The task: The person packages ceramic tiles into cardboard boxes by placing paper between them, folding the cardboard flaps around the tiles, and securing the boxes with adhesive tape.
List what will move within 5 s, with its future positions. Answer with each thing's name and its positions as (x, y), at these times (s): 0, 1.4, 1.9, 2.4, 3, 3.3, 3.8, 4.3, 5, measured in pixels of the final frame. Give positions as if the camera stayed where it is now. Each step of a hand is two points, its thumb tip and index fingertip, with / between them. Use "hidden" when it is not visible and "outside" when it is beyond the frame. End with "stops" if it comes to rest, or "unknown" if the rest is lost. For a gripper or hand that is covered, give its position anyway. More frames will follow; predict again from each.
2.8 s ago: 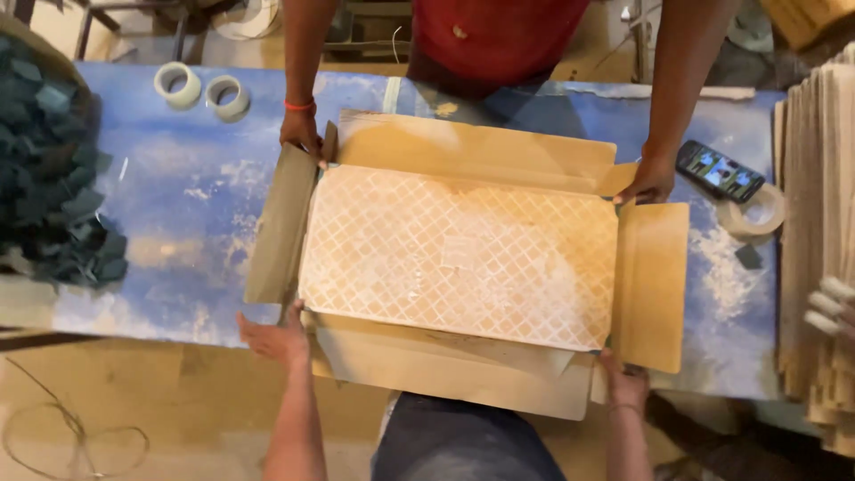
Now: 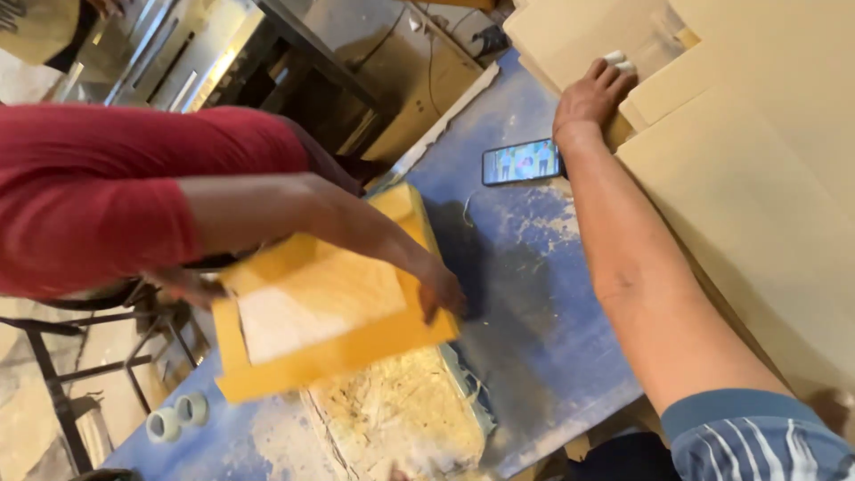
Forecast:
yellow die-cut cardboard box: (748, 174) (743, 90) (762, 89) (583, 222) (469, 384) (456, 388) (477, 387) (478, 379) (498, 378)
right hand: (580, 100)/(601, 79) (638, 174)/(662, 100) (643, 143)/(645, 119) (536, 367)/(514, 330) outside outside (489, 472)/(540, 464) (479, 467)/(539, 476) (509, 438)/(575, 448)

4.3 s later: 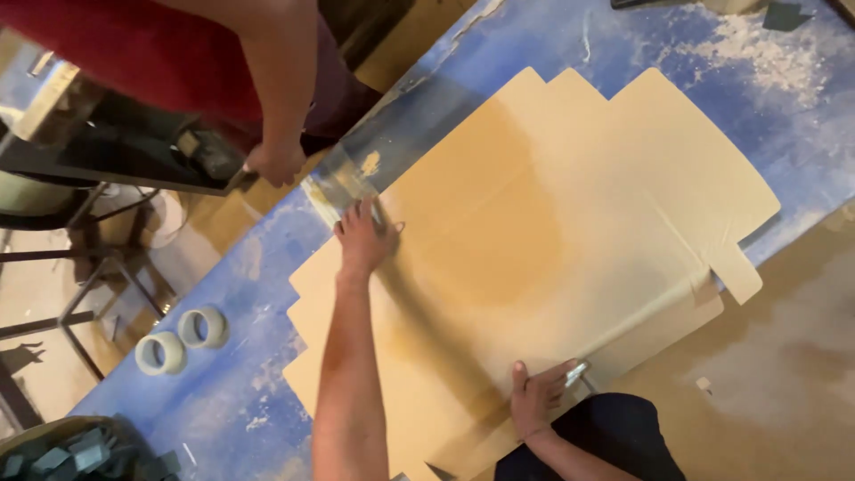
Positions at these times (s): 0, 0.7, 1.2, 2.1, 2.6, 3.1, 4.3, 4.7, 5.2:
yellow die-cut cardboard box: (521, 274) (541, 272) (450, 344) (497, 358) stops
dark green plastic corner protector: hidden hidden hidden hidden (172, 476) outside outside outside outside
left hand: (401, 230)/(372, 197) (500, 339)/(476, 301) outside (247, 480)/(248, 474) (181, 476)/(179, 469) outside outside outside outside/(436, 466)
right hand: (520, 364)/(574, 364) (546, 333)/(610, 332) (469, 451)/(492, 414) outside outside outside outside outside outside

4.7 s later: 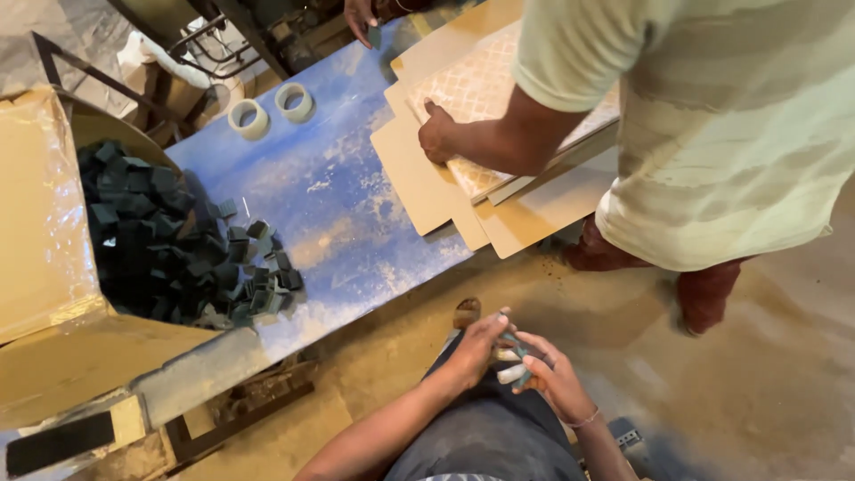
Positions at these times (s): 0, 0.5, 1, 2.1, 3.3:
yellow die-cut cardboard box: (514, 134) (514, 134) (514, 134) (568, 114) (549, 106)
dark green plastic corner protector: (521, 378) (558, 355) (546, 310) (691, 122) (689, 113)
dark green plastic corner protector: (508, 338) (444, 257) (465, 231) (456, 260) (458, 234)
left hand: (502, 321)/(511, 312) (451, 247)/(449, 245) (456, 219)/(443, 221) (451, 255)/(446, 256) (465, 226)/(452, 234)
right hand: (528, 358)/(515, 341) (564, 352)/(555, 349) (551, 295)/(547, 298) (690, 108)/(689, 112) (687, 113)/(692, 118)

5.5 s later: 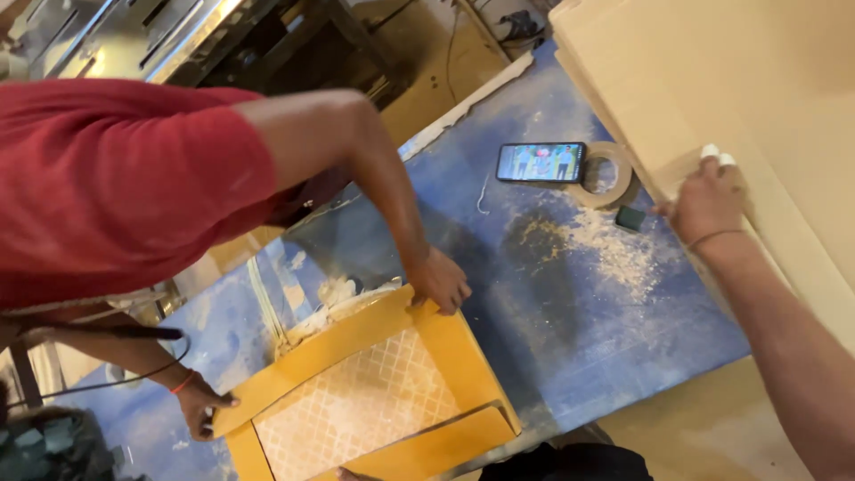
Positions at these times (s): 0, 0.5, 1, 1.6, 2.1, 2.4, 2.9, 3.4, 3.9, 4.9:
yellow die-cut cardboard box: hidden (388, 422) (253, 293) hidden hidden hidden hidden hidden hidden hidden
yellow die-cut cardboard box: (741, 114) (677, 209) (580, 354) (355, 395) (404, 359) (392, 353) (377, 396) (336, 416) stops

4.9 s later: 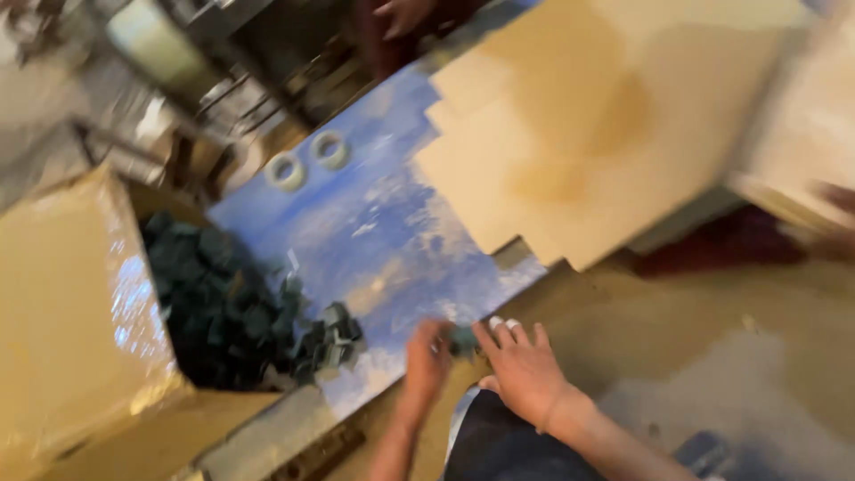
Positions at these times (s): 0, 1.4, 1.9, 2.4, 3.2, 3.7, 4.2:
yellow die-cut cardboard box: (601, 120) (601, 120) (601, 120) (601, 120) (601, 120) (601, 117) (570, 132)
dark green plastic corner protector: (464, 341) (586, 382) (531, 312) (669, 166) (725, 127) (722, 133) (718, 138)
dark green plastic corner protector: (436, 345) (526, 367) (510, 283) (468, 256) (462, 284) (465, 273) (465, 264)
left hand: (438, 337)/(447, 324) (529, 379)/(538, 371) (517, 289)/(521, 271) (456, 250)/(451, 246) (459, 277)/(453, 274) (467, 272)/(432, 289) (471, 257)/(455, 256)
right hand: (485, 382)/(472, 321) (586, 392)/(578, 372) (538, 311)/(532, 305) (677, 162)/(670, 167) (729, 120)/(727, 118) (729, 128)/(743, 113) (717, 131)/(719, 137)

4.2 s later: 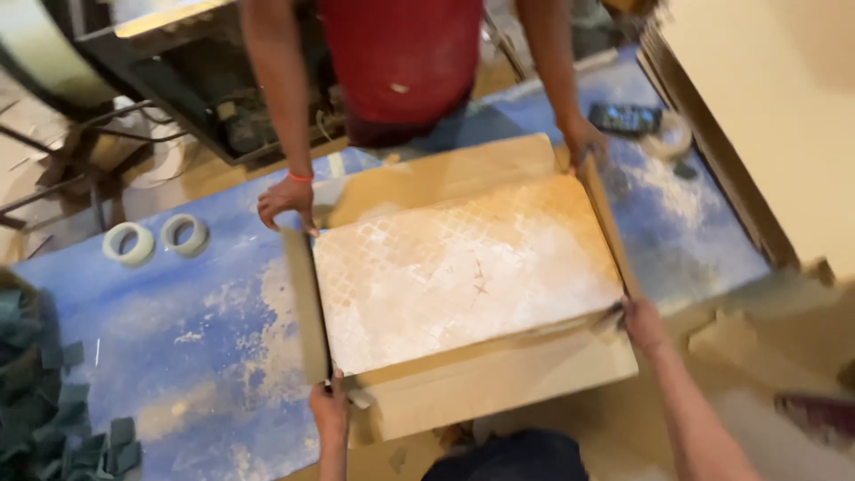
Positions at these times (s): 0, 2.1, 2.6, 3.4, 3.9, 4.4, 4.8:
yellow die-cut cardboard box: (468, 283) (493, 296) (453, 247) (361, 135) hidden hidden hidden
yellow die-cut cardboard box: (775, 114) (790, 164) (833, 147) (557, 265) (494, 261) (503, 253) (504, 285)
left hand: (342, 374)/(328, 365) (436, 354)/(397, 391) unknown
right hand: (621, 301)/(623, 304) (699, 174)/(731, 151) (764, 142)/(766, 141) (576, 426)/(555, 404) (498, 384)/(498, 380) (496, 353)/(491, 397) (507, 364)/(501, 409)

